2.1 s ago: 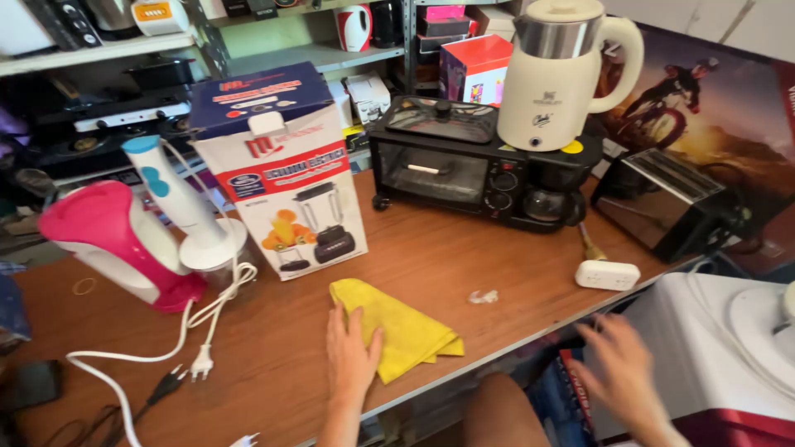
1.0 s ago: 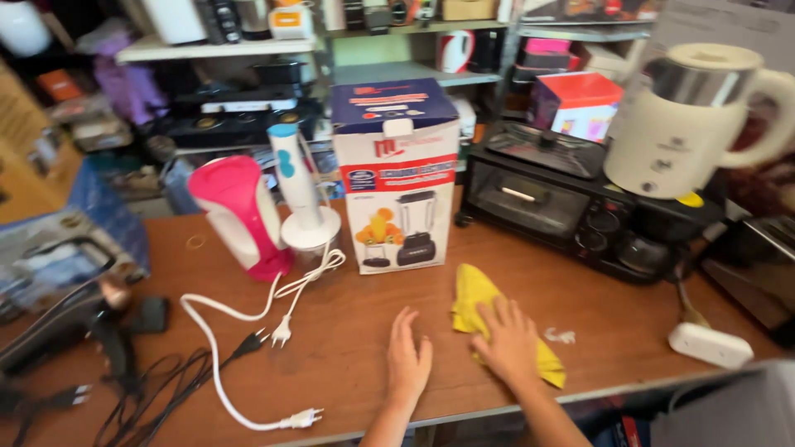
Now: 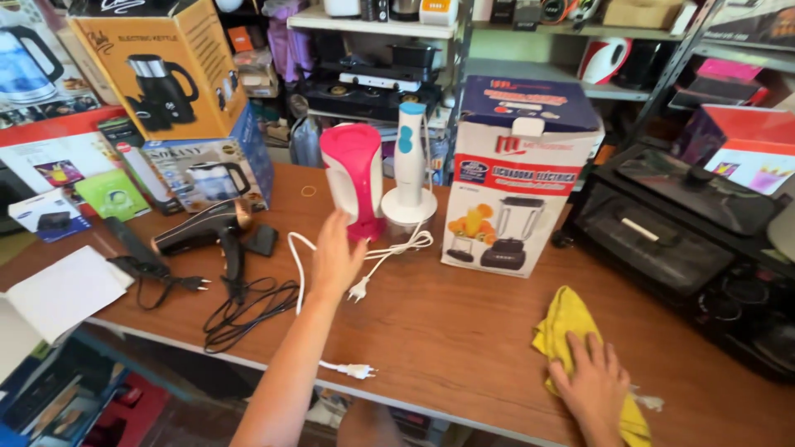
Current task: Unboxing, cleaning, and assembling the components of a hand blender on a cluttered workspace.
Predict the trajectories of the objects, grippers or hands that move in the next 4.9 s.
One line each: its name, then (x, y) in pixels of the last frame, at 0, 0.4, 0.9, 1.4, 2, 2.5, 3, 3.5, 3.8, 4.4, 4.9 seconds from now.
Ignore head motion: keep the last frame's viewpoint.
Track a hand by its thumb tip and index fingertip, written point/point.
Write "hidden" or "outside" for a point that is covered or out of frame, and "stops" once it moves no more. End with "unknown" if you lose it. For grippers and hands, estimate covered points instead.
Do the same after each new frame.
white and blue hand blender with chopper bowl: (409, 178) (409, 178) (409, 178) (409, 178) (409, 178) (409, 178) (417, 178) (409, 209) (438, 276) (507, 298) (504, 303)
left hand: (363, 239)/(348, 213) (410, 256)/(399, 223) (422, 249)/(413, 243) (420, 229)/(419, 234) (404, 209)/(398, 190) (393, 195)/(390, 191) (434, 191)/(408, 180) (422, 227)/(402, 203) (441, 305)/(437, 276) (515, 329)/(499, 294) (505, 336)/(493, 297)

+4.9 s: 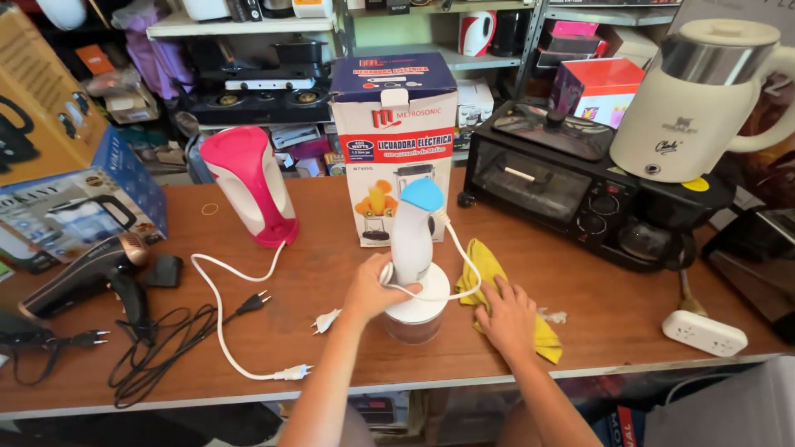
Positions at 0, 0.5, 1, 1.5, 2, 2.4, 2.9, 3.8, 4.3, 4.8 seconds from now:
white and blue hand blender with chopper bowl: (412, 264) (411, 261) (414, 257) (411, 259) (411, 258) (410, 259) (410, 260) (411, 260) (448, 240) (446, 246)
yellow cleaning cloth: (502, 299) (503, 311) (483, 286) (483, 300) (472, 320) (489, 271) (487, 315) (502, 351) (525, 376) (451, 363)
left hand: (418, 293)/(402, 262) (403, 312)/(376, 269) (418, 332)/(372, 267) (416, 329)/(376, 273) (415, 331)/(380, 275) (415, 330)/(377, 275) (416, 331)/(377, 276) (421, 331)/(376, 278) (480, 325)/(408, 277) (405, 279)/(384, 236)
right hand: (481, 308)/(480, 286) (462, 312)/(477, 277) (457, 244)/(452, 223) (440, 277)/(418, 277) (438, 316)/(409, 320) (431, 265)/(424, 263) (449, 317)/(419, 316) (469, 343)/(441, 334) (516, 374)/(486, 347) (401, 378)/(383, 357)

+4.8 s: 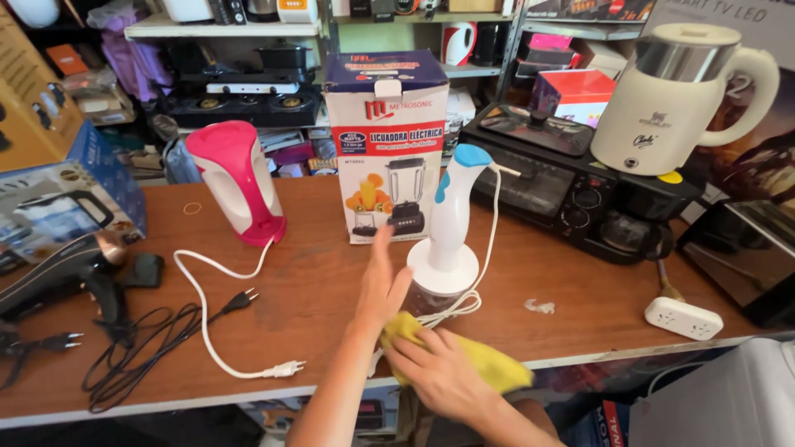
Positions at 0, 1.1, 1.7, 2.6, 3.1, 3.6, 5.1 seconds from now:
yellow cleaning cloth: (452, 354) (509, 292) (484, 308) (523, 327) (488, 318) (511, 329) (525, 326)
left hand: (407, 267)/(384, 225) (463, 322)/(417, 247) (443, 296)/(417, 251) (458, 318)/(414, 251) (440, 295)/(420, 254) (454, 317)/(421, 257) (460, 319)/(419, 246)
right hand: (405, 368)/(385, 347) (482, 282)/(467, 245) (448, 321)/(429, 295) (479, 326)/(468, 294) (433, 323)/(421, 289) (465, 332)/(445, 300) (496, 333)/(467, 291)

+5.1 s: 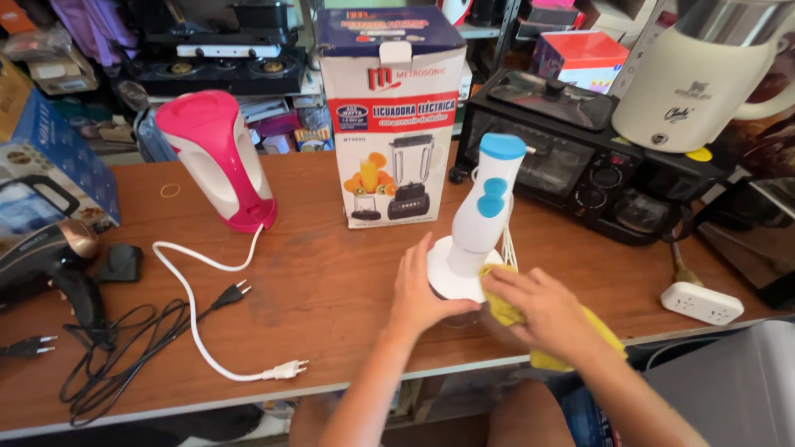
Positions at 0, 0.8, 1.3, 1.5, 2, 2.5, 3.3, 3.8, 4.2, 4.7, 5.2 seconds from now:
white and blue hand blender with chopper bowl: (475, 235) (476, 234) (475, 235) (477, 235) (479, 231) (482, 236) (476, 236) (480, 236) (477, 237) (489, 237) (491, 237)
yellow cleaning cloth: (547, 319) (514, 314) (500, 325) (514, 332) (488, 336) (557, 316) (550, 263) (538, 278) (537, 299) (536, 206) (522, 267)
left hand: (479, 314)/(430, 234) (458, 310)/(428, 233) (452, 292)/(420, 230) (461, 304)/(423, 231) (460, 303)/(439, 241) (480, 314)/(437, 223) (479, 183)/(488, 187) (488, 183)/(503, 186) (468, 184)/(484, 190) (454, 124)/(529, 114) (482, 122)/(532, 121)
right hand: (514, 325)/(483, 282) (477, 322)/(443, 290) (454, 326)/(433, 289) (469, 329)/(447, 295) (451, 329)/(437, 293) (544, 318)/(539, 278) (489, 271)/(471, 262) (486, 284)/(465, 272) (485, 301)/(466, 279) (492, 208)/(496, 161) (490, 274)/(489, 240)

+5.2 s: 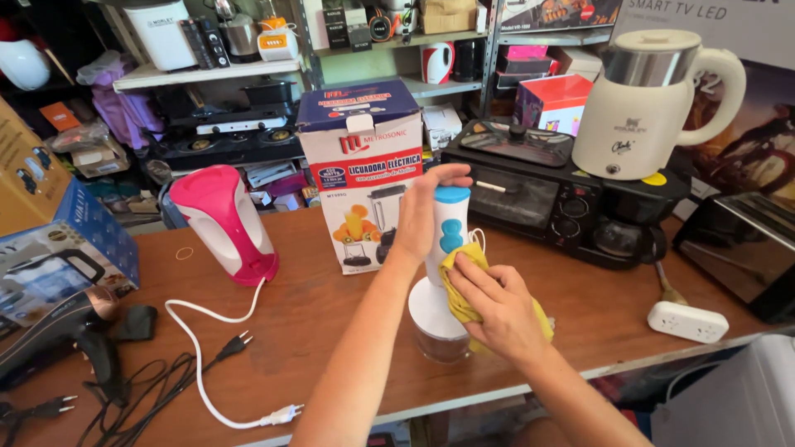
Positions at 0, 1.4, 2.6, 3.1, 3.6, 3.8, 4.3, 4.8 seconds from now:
white and blue hand blender with chopper bowl: (443, 269) (448, 273) (430, 280) (426, 273) (428, 274) (426, 275) (431, 277) (434, 276)
yellow cleaning cloth: (484, 296) (468, 368) (468, 262) (466, 296) (474, 326) (453, 359) (506, 350) (506, 344)
left hand: (419, 174)/(469, 168) (452, 192)/(473, 174) (477, 201)/(464, 210) (475, 197)/(458, 228) (476, 203)/(454, 226) (477, 204)/(431, 230) (481, 213)/(452, 227) (483, 209)/(453, 229)
right hand: (458, 305)/(450, 273) (448, 367)/(440, 340) (437, 274)/(431, 239) (433, 308)/(421, 298) (428, 333)/(417, 310) (417, 347)/(414, 315) (474, 322)/(467, 299) (469, 317)/(459, 295)

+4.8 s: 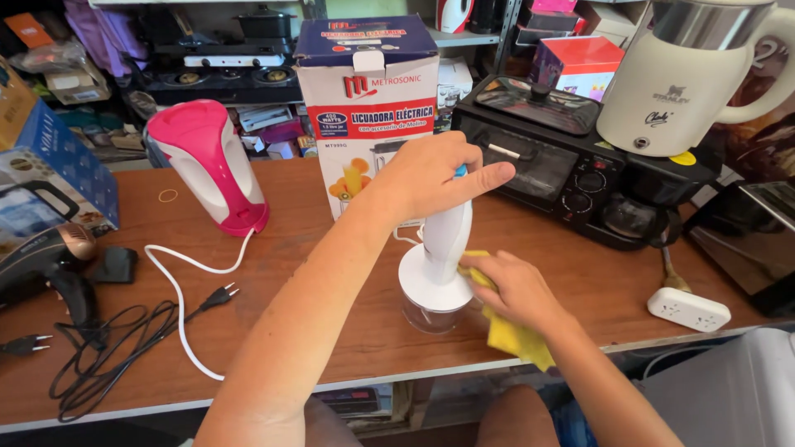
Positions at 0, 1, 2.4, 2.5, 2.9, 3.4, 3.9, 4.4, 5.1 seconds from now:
white and blue hand blender with chopper bowl: (445, 242) (445, 249) (455, 242) (450, 241) (440, 230) (436, 227) (437, 233) (443, 232) (443, 230)
yellow cleaning cloth: (507, 317) (493, 352) (445, 346) (451, 344) (487, 243) (469, 314) (476, 342) (417, 335) (516, 351)
left hand: (512, 171)/(469, 192) (453, 185)/(484, 183) (501, 192)/(468, 168) (522, 181)/(471, 164) (556, 150)/(515, 177) (545, 142)/(473, 169) (544, 146)/(474, 175) (555, 160)/(505, 172) (549, 153)/(477, 188)
right hand: (471, 287)/(462, 263) (471, 331)/(457, 297) (414, 339)/(398, 307) (426, 337)/(412, 300) (432, 255)/(432, 211) (435, 299)/(422, 282) (451, 318)/(439, 301) (382, 280)/(389, 276) (457, 342)/(453, 330)

